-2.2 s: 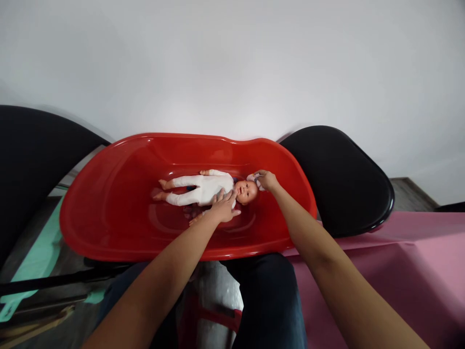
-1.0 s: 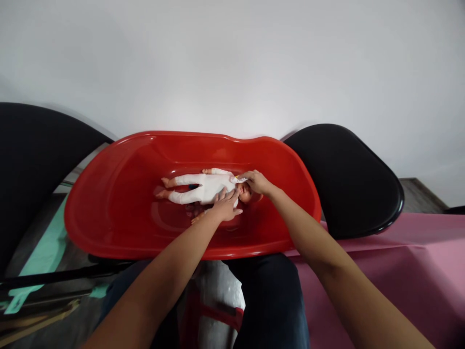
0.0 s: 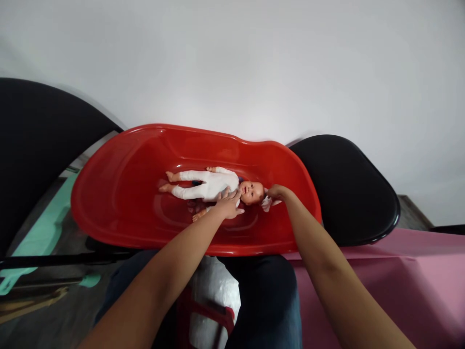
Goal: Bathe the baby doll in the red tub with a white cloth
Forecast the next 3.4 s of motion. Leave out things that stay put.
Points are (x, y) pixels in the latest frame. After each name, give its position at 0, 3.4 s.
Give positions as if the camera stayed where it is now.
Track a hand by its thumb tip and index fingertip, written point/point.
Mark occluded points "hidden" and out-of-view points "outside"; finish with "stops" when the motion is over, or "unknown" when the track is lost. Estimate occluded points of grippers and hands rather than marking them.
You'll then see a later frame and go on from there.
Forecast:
white cloth with yellow print: (268, 202) (259, 210)
right hand: (262, 198)/(263, 202) (251, 214)/(260, 218)

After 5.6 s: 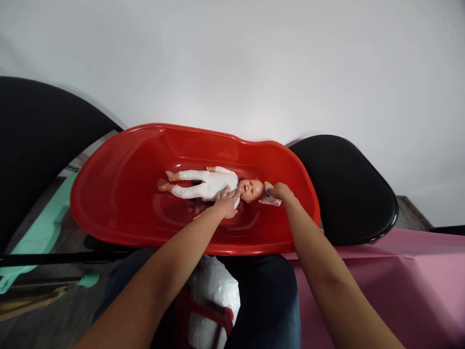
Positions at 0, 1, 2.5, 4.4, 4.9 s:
white cloth with yellow print: (269, 196) (246, 178) (250, 177) hidden (242, 173)
right hand: (265, 189)/(272, 192) (251, 176)/(250, 179) (251, 176)/(253, 178) unknown

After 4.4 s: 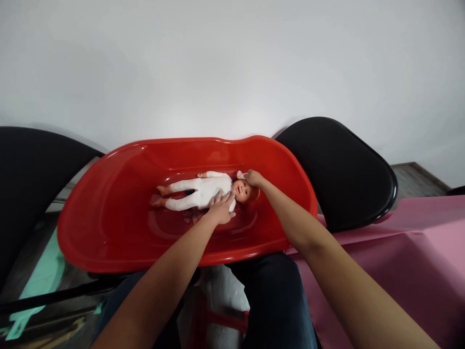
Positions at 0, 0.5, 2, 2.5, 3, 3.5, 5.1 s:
white cloth with yellow print: hidden (231, 174) (215, 190) (225, 194) (236, 199) (232, 195) (224, 185)
left hand: (234, 213)/(234, 192) (234, 209)/(235, 189) (217, 185)/(208, 177) unknown

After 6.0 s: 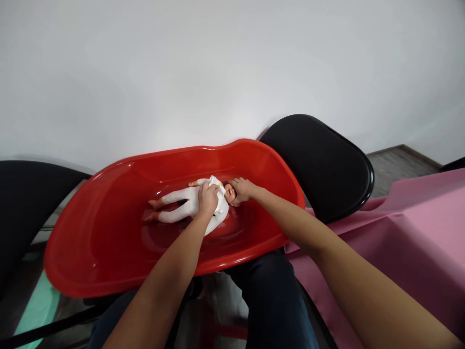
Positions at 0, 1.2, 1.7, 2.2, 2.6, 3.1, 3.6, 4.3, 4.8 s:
white cloth with yellow print: (216, 187) (221, 201) (227, 208) (227, 198) (227, 189) (227, 201) (222, 194) (219, 188) (219, 191)
left hand: (217, 188)/(219, 187) (224, 210)/(225, 199) (226, 214)/(230, 213) unknown

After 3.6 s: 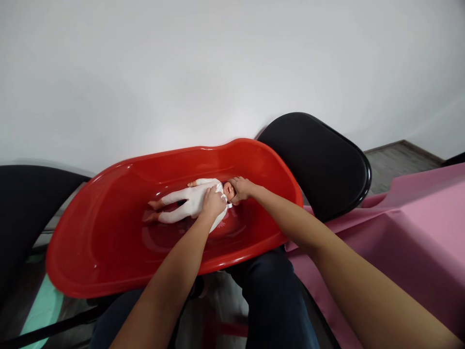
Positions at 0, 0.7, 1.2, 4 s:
white cloth with yellow print: (222, 194) (219, 188) (219, 190) (205, 176)
left hand: (223, 196)/(222, 196) (221, 193)/(224, 188) (222, 197)/(220, 191) (203, 216)/(190, 190)
right hand: (232, 197)/(232, 188) (234, 199)/(231, 188) (234, 200)/(231, 188) (209, 181)/(207, 174)

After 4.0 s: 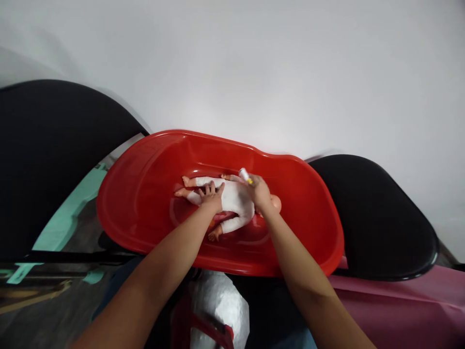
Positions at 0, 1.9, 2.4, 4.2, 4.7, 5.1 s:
white cloth with yellow print: (246, 177) (237, 184) (240, 185) hidden hidden hidden
left hand: (226, 213)/(223, 183) (219, 212)/(220, 183) (220, 214)/(221, 183) (216, 215)/(220, 183) (218, 215)/(220, 183) (213, 218)/(220, 183)
right hand: (250, 184)/(247, 176) (243, 188)/(237, 183) (236, 190)/(240, 183) unknown

